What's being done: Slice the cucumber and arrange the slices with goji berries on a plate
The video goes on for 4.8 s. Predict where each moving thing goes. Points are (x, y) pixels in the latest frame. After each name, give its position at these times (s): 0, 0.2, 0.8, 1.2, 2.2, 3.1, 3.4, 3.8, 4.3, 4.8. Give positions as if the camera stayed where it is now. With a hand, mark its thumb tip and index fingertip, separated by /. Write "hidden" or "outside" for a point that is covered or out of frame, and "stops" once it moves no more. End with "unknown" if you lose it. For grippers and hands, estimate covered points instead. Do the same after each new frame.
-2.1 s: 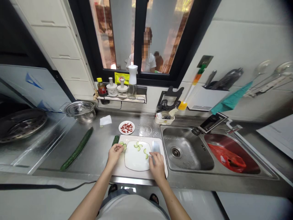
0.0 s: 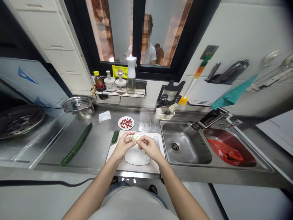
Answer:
cucumber slice: (136, 139) (136, 140) (139, 142) (142, 146) (144, 148) stops
left hand: (137, 141)/(134, 134) (137, 142)/(135, 134) (140, 143)/(137, 141) (141, 147)/(141, 145) (143, 149)/(143, 149) (143, 153)/(145, 150) (142, 152)/(146, 150) (142, 151)/(145, 150) (142, 151)/(145, 150) (140, 149)/(144, 146)
right hand: (138, 142)/(138, 143) (139, 142)/(138, 144) (142, 141)/(142, 143) (145, 144)/(145, 144) (148, 146)/(147, 147) (149, 145)/(148, 145) (151, 147)/(150, 147) (150, 146)/(149, 148) (150, 147)/(149, 147) (152, 145)/(150, 144)

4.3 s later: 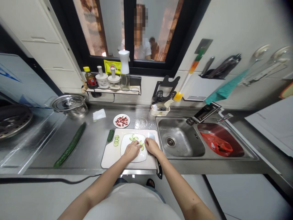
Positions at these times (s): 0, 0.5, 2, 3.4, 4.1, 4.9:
cucumber slice: (116, 144) (116, 144) (116, 144) (116, 144) (117, 141) (130, 140)
left hand: (138, 148)/(142, 147) (137, 146)/(140, 143) (137, 149)/(142, 147) (116, 144)/(114, 142) (118, 140)/(118, 140) (129, 137)/(128, 138)
right hand: (147, 143)/(146, 144) (148, 141)/(146, 140) (144, 144)/(144, 144) (145, 145)/(144, 147) (143, 144)/(142, 147) (135, 141)/(133, 141)

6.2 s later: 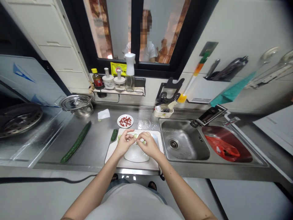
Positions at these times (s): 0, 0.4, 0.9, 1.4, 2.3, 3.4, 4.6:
cucumber slice: (136, 139) (137, 139) (138, 141) (136, 153) (136, 154) stops
left hand: (137, 138)/(134, 130) (138, 138)/(136, 130) (138, 142)/(137, 136) (134, 151)/(136, 147) (133, 152)/(135, 150) (133, 150)/(134, 148) (121, 139)/(121, 139)
right hand: (138, 140)/(138, 142) (139, 140)/(139, 143) (139, 144)/(139, 146) (139, 153)/(138, 155) (138, 156)/(137, 156) (139, 156)/(138, 155) (144, 150)/(142, 151)

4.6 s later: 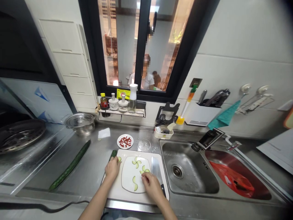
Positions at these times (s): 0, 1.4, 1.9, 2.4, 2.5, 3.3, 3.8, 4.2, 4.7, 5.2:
cucumber slice: (119, 161) (117, 161) (124, 162) (129, 160) (130, 161) (135, 160) (131, 158) (130, 158) (132, 157) (134, 157)
left hand: (119, 162)/(118, 162) (116, 161)/(116, 157) (125, 159)/(123, 153) (126, 152)/(129, 152) (125, 152)/(131, 156) (131, 159)/(132, 160) (133, 162)/(131, 160) (133, 162)/(130, 158) (134, 160)/(130, 156) (136, 160)/(132, 155)
right hand: (144, 176)/(141, 177) (140, 174)/(138, 175) (134, 162)/(132, 161) (132, 158)/(131, 161) (133, 157)/(132, 159) (136, 157)/(136, 159) (135, 162)/(133, 160) (135, 162)/(133, 162) (135, 162)/(133, 161) (136, 161)/(134, 162)

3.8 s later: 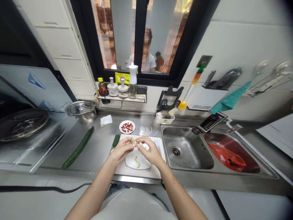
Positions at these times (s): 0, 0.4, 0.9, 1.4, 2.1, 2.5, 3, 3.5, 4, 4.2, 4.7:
cucumber slice: (134, 141) (133, 141) (134, 140) (136, 140) (137, 142) (136, 150) (137, 159) (137, 161) stops
left hand: (136, 145)/(134, 143) (136, 144)/(133, 141) (137, 143)/(133, 139) (138, 142)/(135, 138) (137, 143)/(134, 141) (136, 152)/(134, 150) (134, 161)/(134, 161) (134, 161)/(135, 160) (133, 165)/(137, 164) stops
right hand: (138, 145)/(136, 143) (138, 145)/(136, 145) (138, 145)/(135, 143) (139, 143)/(137, 145) (139, 143)/(138, 144) (140, 149)/(139, 150) (140, 158)/(139, 159) (140, 158)/(139, 159) (141, 159)/(141, 158) (143, 159)/(142, 159) (142, 160)/(141, 161)

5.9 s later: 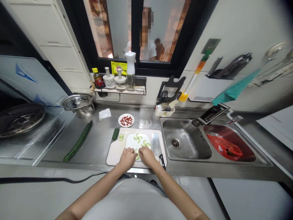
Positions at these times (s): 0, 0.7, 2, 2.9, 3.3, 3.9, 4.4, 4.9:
cucumber slice: (121, 139) (121, 139) (126, 139) (134, 139) (134, 139) (133, 139) (131, 141) (131, 144)
left hand: (135, 156)/(136, 157) (121, 141)/(121, 138) (125, 138)/(125, 137) (129, 137)/(133, 144) (133, 138)/(132, 138) (132, 137)/(129, 136) (131, 140)/(128, 139) (129, 142)/(130, 141)
right hand: (141, 151)/(140, 154) (145, 147)/(143, 149) (141, 145)/(139, 147) (135, 139)/(136, 140) (136, 139)/(136, 140) (135, 140)/(134, 142) (134, 143)/(133, 145) (134, 144)/(133, 146)

